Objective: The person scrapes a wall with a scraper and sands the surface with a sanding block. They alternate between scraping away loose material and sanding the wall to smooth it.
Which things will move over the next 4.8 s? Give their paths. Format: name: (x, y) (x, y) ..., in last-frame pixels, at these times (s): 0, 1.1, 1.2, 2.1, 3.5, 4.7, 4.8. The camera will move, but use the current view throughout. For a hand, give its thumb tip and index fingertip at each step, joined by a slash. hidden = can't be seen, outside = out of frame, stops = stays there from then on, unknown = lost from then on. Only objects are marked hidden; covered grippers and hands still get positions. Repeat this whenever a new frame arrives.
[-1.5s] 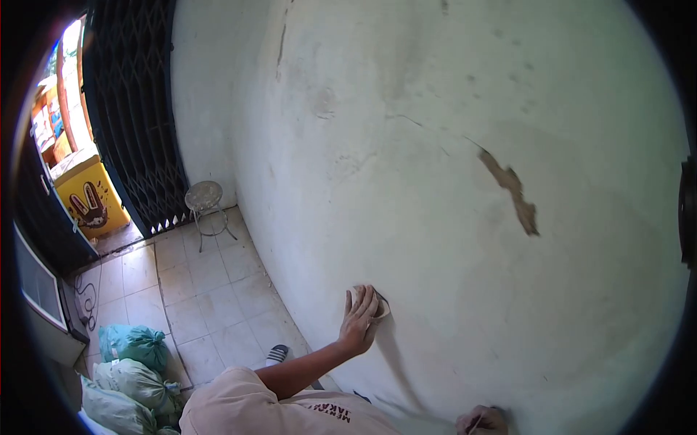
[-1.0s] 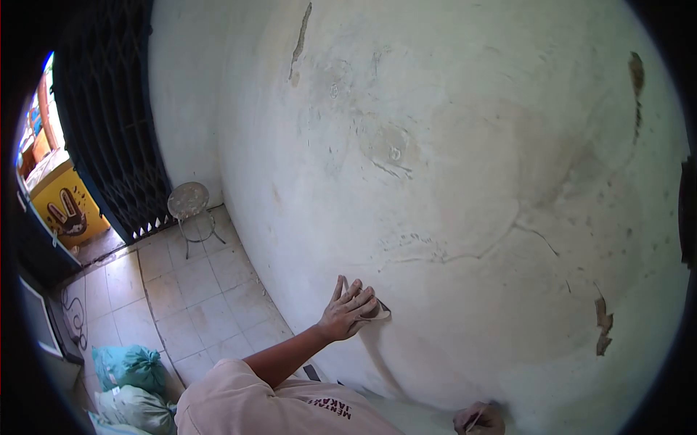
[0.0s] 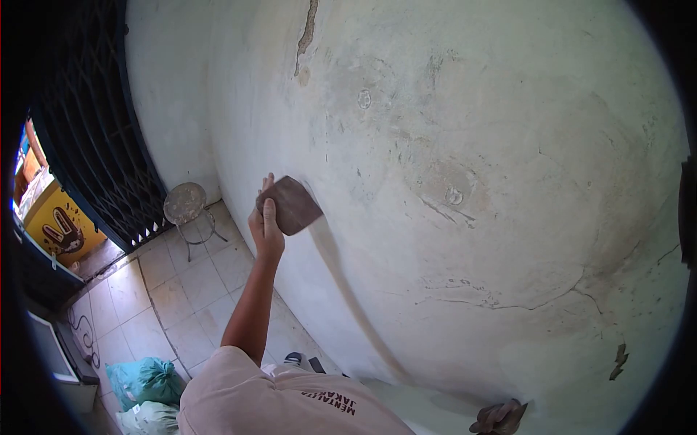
folded sandpaper pad: (292, 206) (302, 198) (305, 202) (309, 220) (314, 232) (313, 205) (315, 207)
metal scraper with handle: (513, 417) (513, 419) (513, 417) (511, 415) (509, 415) (499, 412) (499, 411)
left hand: (265, 200)/(267, 180) (303, 203)/(304, 182) (306, 207)/(307, 186) (311, 228)/(314, 209) (316, 242)/(320, 227) (314, 213)/(313, 191) (316, 215)/(314, 192)
right hand: (516, 412)/(494, 420) (534, 406)/(496, 420) (531, 404)/(495, 418) (517, 408)/(498, 413) (515, 406)/(496, 416) (512, 400)/(488, 413) (510, 400)/(487, 413)

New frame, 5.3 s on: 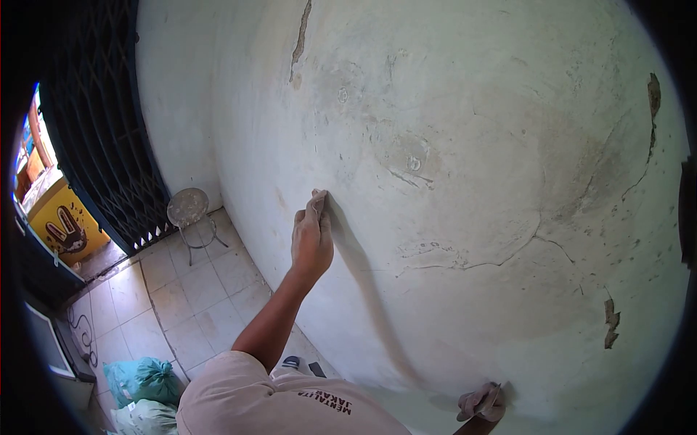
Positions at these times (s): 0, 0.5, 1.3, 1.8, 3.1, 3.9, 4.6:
folded sandpaper pad: (320, 203) (333, 221) (331, 220) (325, 207) (316, 192) (309, 192) (308, 192)
left hand: (322, 217)/(322, 194) (342, 235)/(326, 204) (335, 227)/(327, 203) (324, 216)/(318, 191) (311, 206)/(310, 178) (306, 203)/(310, 188) (307, 204)/(314, 186)
right hand: (496, 394)/(476, 400) (488, 406)/(476, 402) (487, 406)/(476, 401) (487, 409)/(478, 411) (483, 410)/(478, 406) stops

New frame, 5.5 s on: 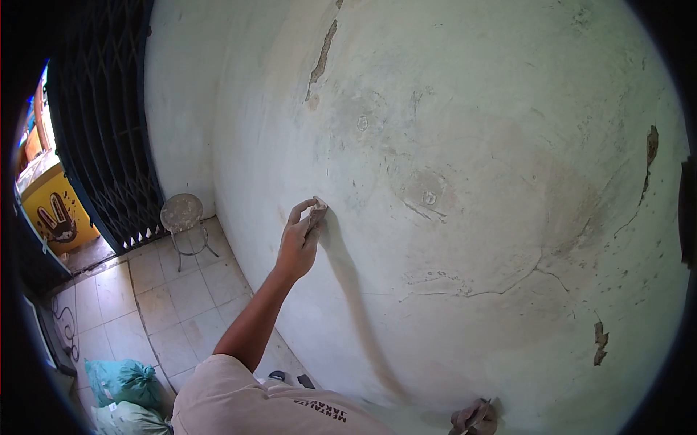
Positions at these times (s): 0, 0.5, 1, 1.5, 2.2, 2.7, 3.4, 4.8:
folded sandpaper pad: (317, 214) (316, 216) (322, 219) (341, 259) (396, 333) (438, 373) (469, 388) (426, 394)
metal scraper with handle: (478, 414) (477, 414) (471, 418) (467, 427) outside outside outside outside
left hand: (314, 228)/(324, 208) (315, 231)/(324, 210) (322, 233)/(326, 212) (342, 275)/(344, 251) (395, 347)/(400, 327) (440, 382)/(439, 363) (465, 400)/(476, 387) (425, 406)/(432, 392)
right hand: (478, 425)/(469, 414) (476, 423)/(471, 424) (471, 422)/(464, 417) (469, 428)/(461, 426) outside outside outside outside

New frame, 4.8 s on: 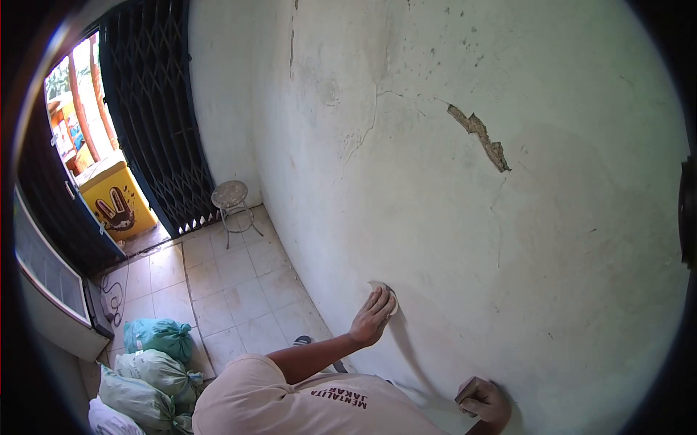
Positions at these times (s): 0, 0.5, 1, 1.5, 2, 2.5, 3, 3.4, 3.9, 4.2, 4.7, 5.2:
folded sandpaper pad: (388, 298) (372, 352) (350, 352) (306, 316) (283, 267) (291, 260) hidden hidden hidden outside outside (416, 14)
metal scraper with handle: (468, 394) (468, 392) (424, 348) (319, 280) (298, 241) (290, 231) (286, 230) (289, 232) (293, 237) (292, 239) (285, 236) (279, 233)
left hand: (389, 315)/(394, 297) (373, 354)/(382, 346) (368, 333)/(361, 349) (319, 301)/(330, 303) (298, 242)/(305, 255) (291, 230)/(300, 242) (288, 227)/(297, 237) (292, 230)/(300, 240) (295, 236)/(303, 246) (295, 238)/(302, 248) (287, 234)/(296, 243) (281, 231)/(289, 240)
right hand: (461, 402)/(461, 399) (464, 399)/(466, 395) (424, 342)/(421, 343) (314, 280)/(316, 276) (271, 266)/(306, 247) (289, 268)/(293, 256) unknown

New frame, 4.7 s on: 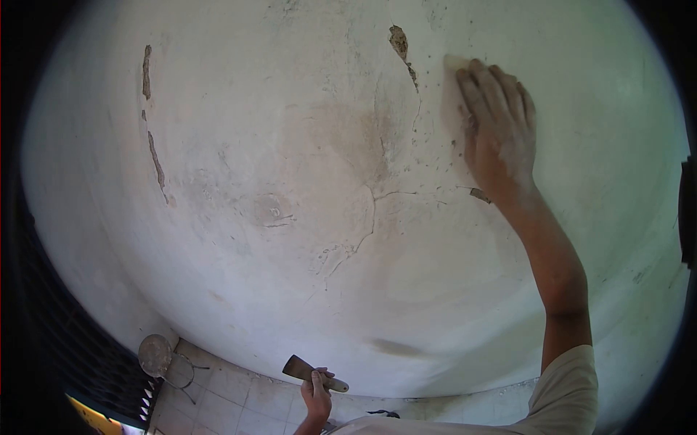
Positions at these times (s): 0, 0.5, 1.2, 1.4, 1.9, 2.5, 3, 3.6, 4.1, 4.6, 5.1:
folded sandpaper pad: (464, 79) (443, 103) (430, 135) (453, 97) (436, 128) (437, 125) (473, 104) (459, 125) (484, 98) (469, 122) (492, 93)
metal scraper with handle: (311, 374) (304, 377) (297, 373) (294, 372) (296, 370) (300, 369) (302, 366) (302, 369) (300, 371) (299, 375) (295, 377)
left hand: (313, 372)/(326, 370) (304, 374)/(317, 373) (299, 370)/(311, 369) (296, 370)/(309, 370) (297, 368)/(309, 367) (302, 367)/(314, 366) (303, 364)/(314, 363) (302, 366)/(314, 367) (301, 368)/(312, 368) (299, 372)/(311, 371) (296, 373)/(309, 373)
right hand: (472, 107)/(464, 71) (467, 133)/(447, 96) (449, 158)/(430, 128) (475, 127)/(457, 94) (448, 158)/(431, 126) (443, 155)/(410, 117) (483, 129)/(447, 97) (472, 145)/(435, 119) (482, 129)/(452, 96) (478, 142)/(444, 113) (500, 120)/(465, 86)

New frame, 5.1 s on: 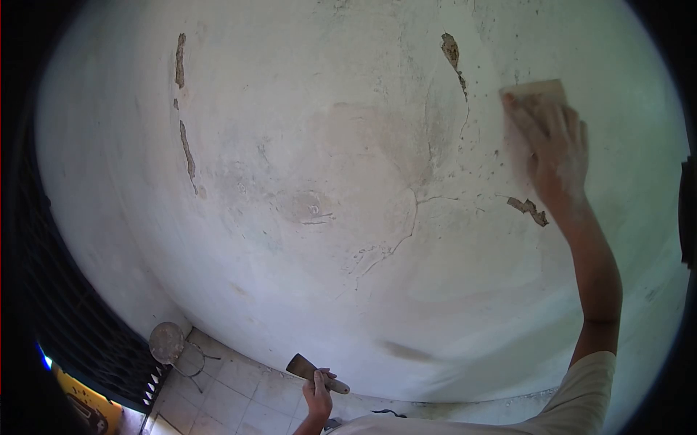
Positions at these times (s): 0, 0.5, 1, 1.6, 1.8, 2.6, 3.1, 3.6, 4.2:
folded sandpaper pad: (534, 107) (519, 136) (514, 129) (508, 79) (508, 87) (499, 156) (503, 126) (504, 108) (495, 32)
metal scraper with handle: (315, 374) (321, 371) (316, 369) (313, 367) (310, 368) (302, 370) (293, 366) (299, 366) (299, 374)
right hand: (539, 132)/(510, 98) (519, 163)/(498, 127) (494, 157)/(491, 114) (490, 100)/(483, 59) (488, 112)/(481, 70) (482, 182)/(476, 139) (489, 154)/(480, 109) (486, 131)/(481, 91) (484, 48)/(480, 23)

